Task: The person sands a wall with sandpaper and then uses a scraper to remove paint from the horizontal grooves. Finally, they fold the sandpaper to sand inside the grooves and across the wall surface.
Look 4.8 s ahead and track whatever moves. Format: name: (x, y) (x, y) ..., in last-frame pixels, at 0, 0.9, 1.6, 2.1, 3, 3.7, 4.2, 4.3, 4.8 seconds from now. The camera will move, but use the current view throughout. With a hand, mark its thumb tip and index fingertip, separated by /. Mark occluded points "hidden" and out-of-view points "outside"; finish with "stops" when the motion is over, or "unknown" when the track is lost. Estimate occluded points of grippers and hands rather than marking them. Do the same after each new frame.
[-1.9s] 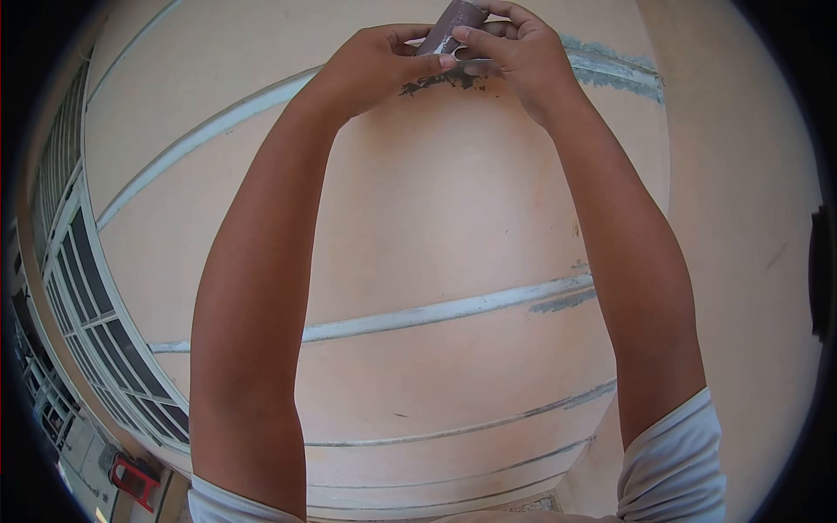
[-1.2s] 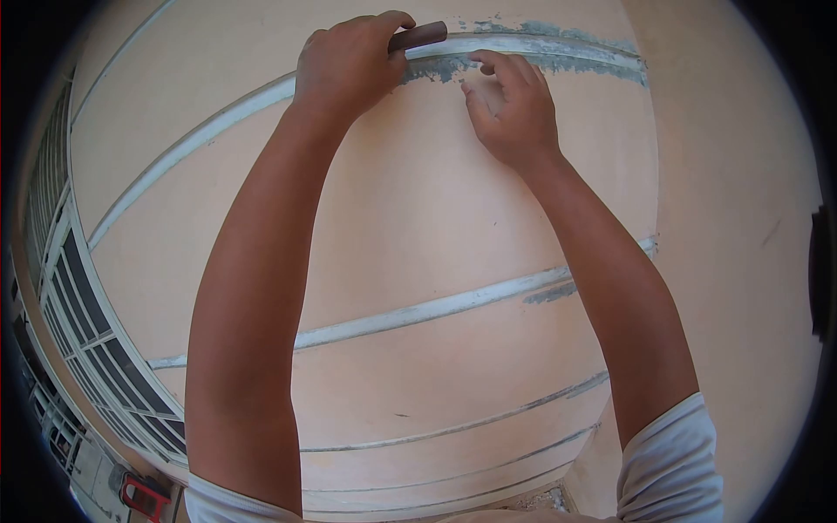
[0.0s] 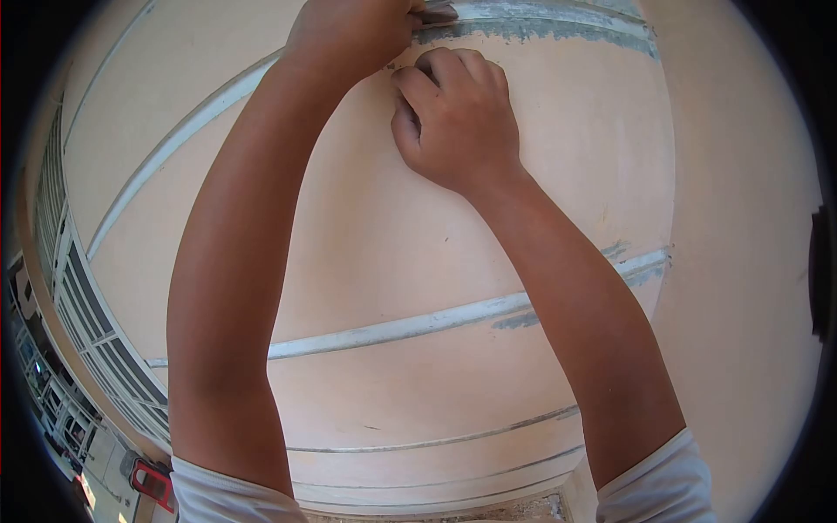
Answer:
maroon sandpaper sheet: (433, 14) (345, 31) (414, 22) (506, 11) (631, 27) (636, 27) (646, 29) (643, 33) (610, 19)
left hand: (393, 20)/(390, 22) (337, 45)/(325, 51) (400, 32)/(382, 41) (482, 5)/(460, 11) (611, 21)/(593, 15) (633, 24)/(614, 15) (640, 24)/(626, 19) (627, 25)/(612, 21) (608, 20)/(589, 13)
right hand: (410, 104)/(403, 87) (410, 125)/(395, 97) (415, 124)/(406, 101) (422, 139)/(416, 120) (457, 169)/(458, 119) (476, 169)/(469, 121) (468, 181)/(468, 115) (468, 173)/(475, 108) (468, 172)/(462, 126)

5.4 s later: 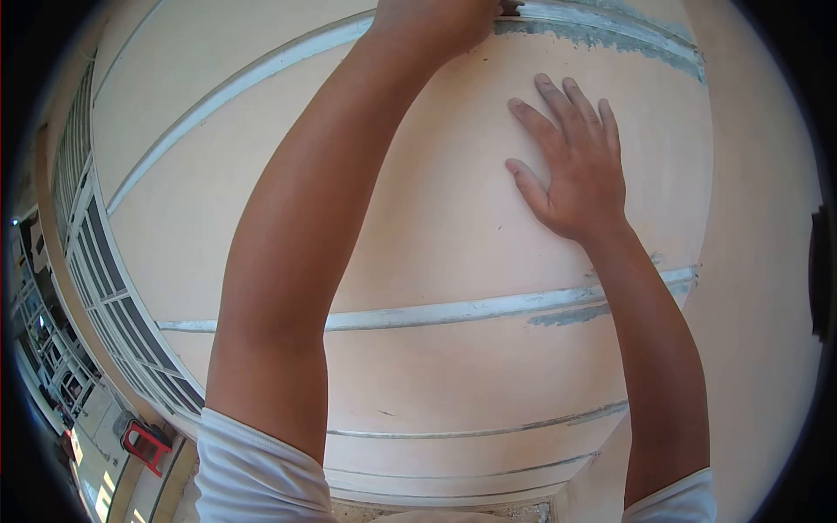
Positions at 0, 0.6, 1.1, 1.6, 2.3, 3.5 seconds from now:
maroon sandpaper sheet: (507, 8) (365, 31) (368, 21) (419, 9) (492, 2) (304, 39)
left hand: (478, 6)/(467, 8) (351, 35)/(339, 43) (373, 20)/(359, 31) (524, 3)/(503, 4) (487, 5)/(472, 9) (305, 37)/(295, 38)
right hand: (518, 159)/(519, 107) (504, 154)/(509, 105) (513, 153)/(516, 105) (507, 157)/(510, 108) (508, 165)/(515, 125) (519, 165)/(517, 120)

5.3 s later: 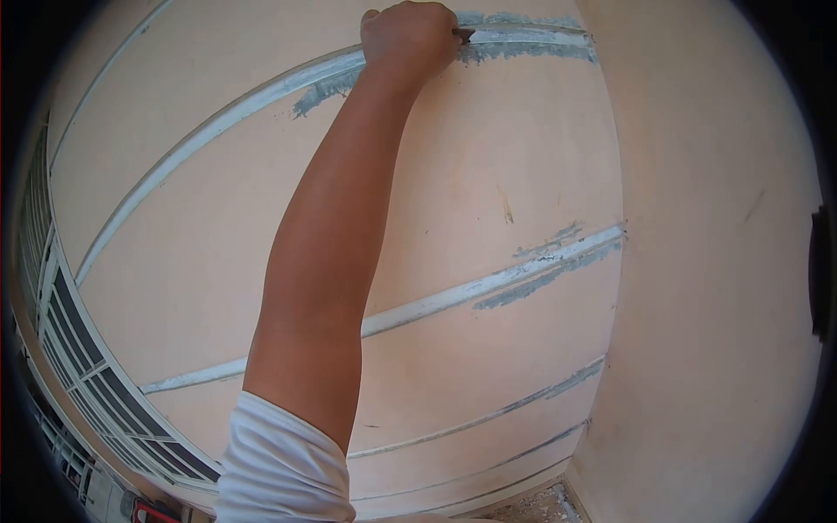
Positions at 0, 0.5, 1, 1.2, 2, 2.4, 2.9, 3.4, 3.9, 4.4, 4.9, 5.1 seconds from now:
maroon sandpaper sheet: hidden hidden hidden (288, 80) hidden hidden hidden (307, 82) (274, 103) (242, 127) (227, 145) (220, 179)

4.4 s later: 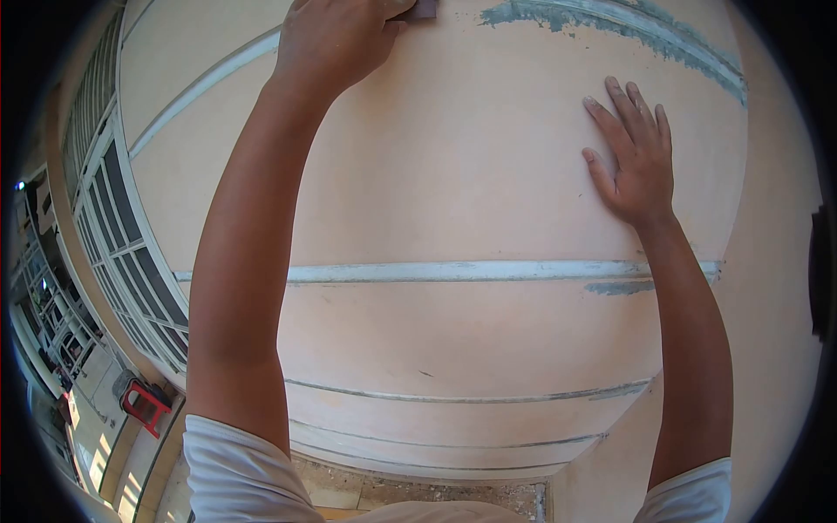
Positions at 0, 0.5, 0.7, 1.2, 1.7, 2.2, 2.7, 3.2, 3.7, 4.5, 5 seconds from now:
maroon sandpaper sheet: (416, 9) (405, 16) (377, 52) outside outside outside outside outside (599, 14) (321, 20) (355, 10)
left hand: (404, 14)/outside (394, 18)/outside (373, 58)/(391, 55) outside outside outside outside outside outside (310, 30)/(313, 26) (351, 13)/(350, 14)
right hand: (594, 146)/(588, 101) (601, 145)/(593, 101) (598, 145)/(593, 102) (597, 146)/(593, 104) (596, 144)/(596, 106) (598, 144)/(600, 109) (595, 145)/(595, 111) (599, 147)/(598, 111) (604, 147)/(599, 110) (566, 125)/(569, 87) (555, 128)/(564, 89)

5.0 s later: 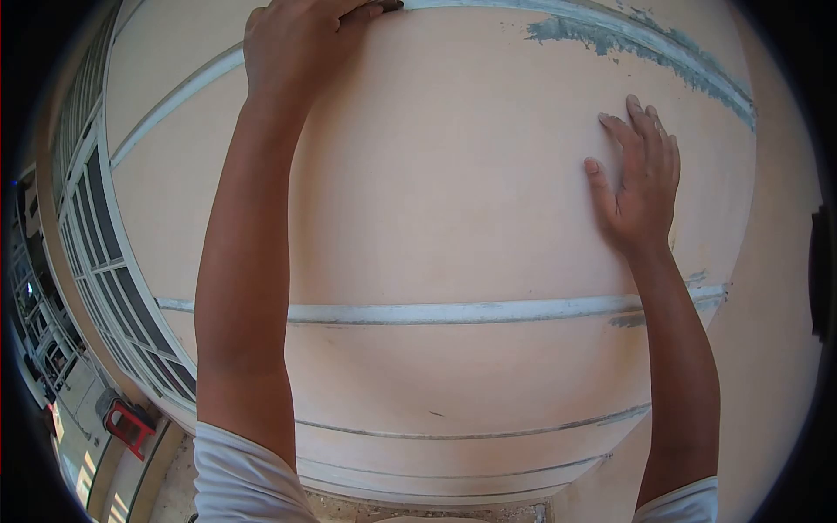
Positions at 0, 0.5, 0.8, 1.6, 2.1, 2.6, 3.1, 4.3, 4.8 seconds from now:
maroon sandpaper sheet: (383, 7) (445, 1) (451, 1) (467, 2) (409, 6) (421, 129) (490, 324) (552, 369) (541, 381)
left hand: (378, 8)/(376, 10) (438, 2)/outside (550, 9)/(539, 5) outside (410, 13)/(394, 3) (446, 150)/(419, 121) (466, 312)/(444, 284) (529, 386)/(507, 354) (525, 394)/(512, 380)
right hand: (592, 159)/(604, 117) (575, 174)/(594, 132) (574, 181)/(589, 134) (575, 183)/(589, 137) (567, 138)/(575, 99) (436, 107)/(464, 96) (516, 307)/(516, 277) (559, 398)/(574, 382) (545, 409)/(564, 387)

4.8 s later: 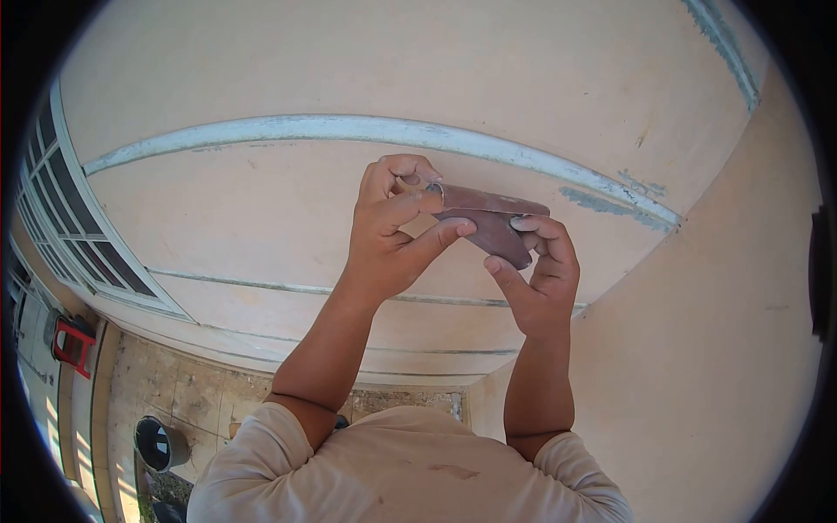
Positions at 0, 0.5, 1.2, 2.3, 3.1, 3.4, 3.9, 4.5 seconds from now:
maroon sandpaper sheet: (488, 220) (506, 235) (515, 260) (548, 250) (551, 197) (552, 177) hidden outside
left hand: (467, 232)/(455, 212) (482, 239)/(461, 219) (496, 230)/(481, 218) (527, 231)/(514, 176) (504, 210)/(482, 147) (502, 193)/(489, 158) outside outside
right hand: (489, 255)/(513, 231) (505, 263)/(524, 254) (506, 290)/(533, 251) (580, 246)/(579, 216) (605, 183)/(581, 151) (608, 160)/(594, 134) unknown

